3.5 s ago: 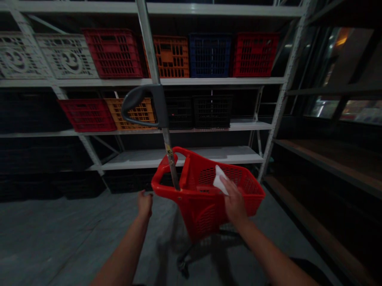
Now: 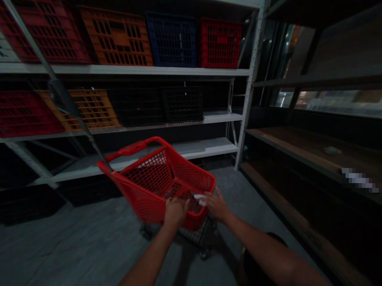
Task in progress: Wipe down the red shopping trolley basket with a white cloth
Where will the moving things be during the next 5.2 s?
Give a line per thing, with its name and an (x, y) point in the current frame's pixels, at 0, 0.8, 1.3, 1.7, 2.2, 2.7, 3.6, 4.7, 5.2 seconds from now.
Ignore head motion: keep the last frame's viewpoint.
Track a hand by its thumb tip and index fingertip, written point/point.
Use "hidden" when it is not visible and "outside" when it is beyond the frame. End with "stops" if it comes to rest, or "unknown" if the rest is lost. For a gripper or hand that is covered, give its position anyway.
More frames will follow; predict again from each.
red shopping trolley: (165, 185) (161, 185) (163, 186) (159, 192) (155, 201) (155, 203) (151, 207) (158, 203) (156, 205)
white cloth: (201, 199) (208, 180) (204, 197) (204, 186) (178, 225) (191, 197) (181, 203) (176, 220) (169, 221)
left hand: (190, 199)/(187, 206) (189, 200)/(188, 207) (192, 201)/(191, 208) (186, 213)/(185, 219) (159, 229)/(159, 236) (181, 229)/(177, 232) (170, 242)/(168, 246) (162, 254)/(155, 258) (150, 259)/(144, 265)
right hand: (206, 204)/(199, 198) (206, 190)/(207, 181) (202, 213)/(204, 198) (207, 192)/(203, 185) (190, 239)/(179, 230) (196, 204)/(193, 193) (178, 215)/(177, 200) (176, 220)/(172, 210) (165, 241)/(161, 240)

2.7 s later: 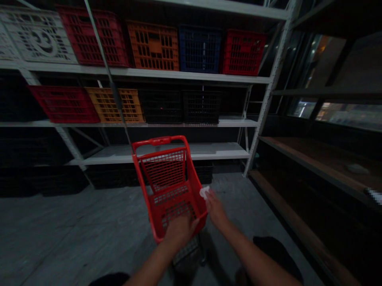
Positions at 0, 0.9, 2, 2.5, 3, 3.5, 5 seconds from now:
white cloth: (205, 192) (195, 196) (190, 211) (184, 210) (193, 189) (158, 234) (211, 179)
left hand: (194, 219)/(190, 221) (184, 229)/(181, 232) (176, 238)/(169, 241) (166, 240)/(159, 245) (165, 240)/(160, 246) (155, 223)/(157, 221) (157, 207)/(151, 210)
right hand: (208, 199)/(207, 189) (192, 206)/(191, 193) (190, 211)/(187, 201) (180, 227)/(176, 225) (194, 192)/(190, 187) (159, 233)/(159, 232) (214, 176)/(210, 173)

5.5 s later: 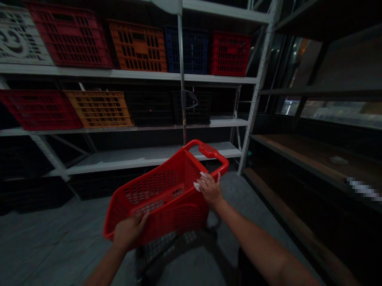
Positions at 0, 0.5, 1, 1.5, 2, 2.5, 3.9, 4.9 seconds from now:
white cloth: (199, 184) (225, 161) (216, 170) (215, 172) (216, 170) (215, 176) (217, 160) (201, 170)
left hand: (147, 215)/(143, 218) (162, 203)/(155, 210) (195, 182)/(192, 187) (193, 185)/(190, 190) (188, 194)/(184, 200) (177, 194)/(176, 201) (191, 210)/(190, 216) (187, 214)/(188, 218)
right hand: (201, 185)/(198, 180) (228, 156)/(223, 155) (216, 172)/(221, 168) (215, 173)/(227, 166) (212, 167)/(211, 162) (213, 172)/(212, 173) (202, 167)/(200, 169) (201, 167)/(205, 173)

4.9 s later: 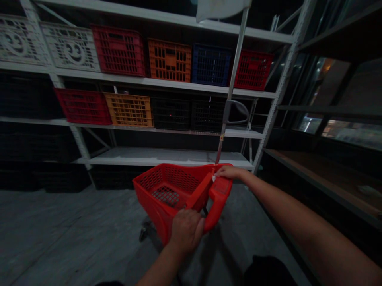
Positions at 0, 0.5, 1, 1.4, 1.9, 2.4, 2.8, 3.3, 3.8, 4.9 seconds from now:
red shopping trolley: (182, 195) (184, 193) (187, 193) (189, 193) (188, 189) (186, 188) (186, 189) (184, 190) (188, 193) (182, 191)
white cloth: (214, 177) (209, 185) (212, 188) (214, 173) (214, 177) (221, 176) (206, 185) (232, 149) (215, 177) (205, 167)
left hand: (201, 219)/(200, 224) (194, 215)/(194, 221) (188, 214)/(189, 222) (180, 208)/(179, 217) (192, 193)/(180, 196) (188, 196)/(175, 197) (186, 196)/(173, 198) (172, 199)/(162, 199) (160, 197)/(159, 185) (204, 203)/(197, 207)
right hand: (214, 175)/(218, 181) (200, 210)/(202, 212) (201, 209)/(199, 207) (219, 174)/(216, 173) (218, 180)/(214, 178) (226, 173)/(221, 178) (213, 192)/(208, 184) (240, 148)/(232, 148) (225, 170)/(212, 173) (220, 153)/(209, 161)

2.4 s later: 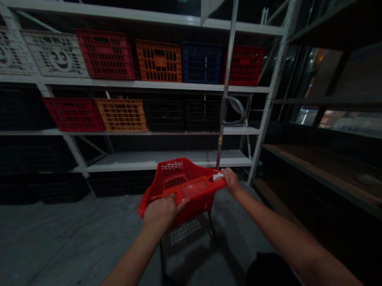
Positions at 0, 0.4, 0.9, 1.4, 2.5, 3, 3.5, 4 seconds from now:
red shopping trolley: (182, 191) (181, 193) (181, 194) (185, 196) (177, 196) (183, 193) (193, 188) (198, 191)
white cloth: (218, 176) (203, 187) (227, 148) (212, 177) (199, 169) (197, 171) (178, 200) (183, 206)
left hand: (184, 200)/(171, 202) (181, 201)/(169, 203) (167, 204)/(158, 205) (154, 204)/(154, 190) (200, 206)/(194, 210) (184, 200)/(189, 194) (168, 199)/(177, 184) (171, 196)/(176, 191)
right hand: (223, 173)/(218, 178) (210, 194)/(205, 186) (235, 147)/(227, 147) (221, 170)/(208, 174) (213, 154)/(203, 162) (210, 163)/(203, 171) (171, 211)/(181, 209) (195, 209)/(187, 206)

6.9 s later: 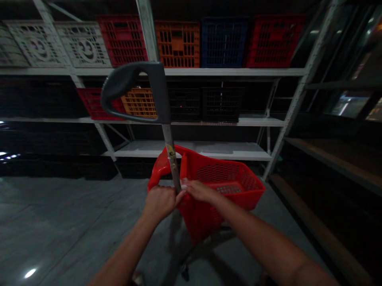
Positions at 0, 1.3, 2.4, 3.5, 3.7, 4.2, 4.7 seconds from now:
white cloth: (184, 185) (224, 192) (233, 188) (256, 185) (249, 191) (205, 244) (217, 257)
left hand: (185, 191)/(171, 197) (177, 182)/(166, 187) (172, 176)/(163, 180) (173, 175)/(166, 171) (184, 195)/(176, 186) (203, 231)/(205, 234) (218, 255)/(212, 250)
right hand: (187, 186)/(186, 193) (225, 190)/(225, 192) (234, 187)/(232, 190) (262, 186)/(257, 183) (254, 194)/(247, 189) (219, 231)/(221, 226) (213, 170)/(215, 172)

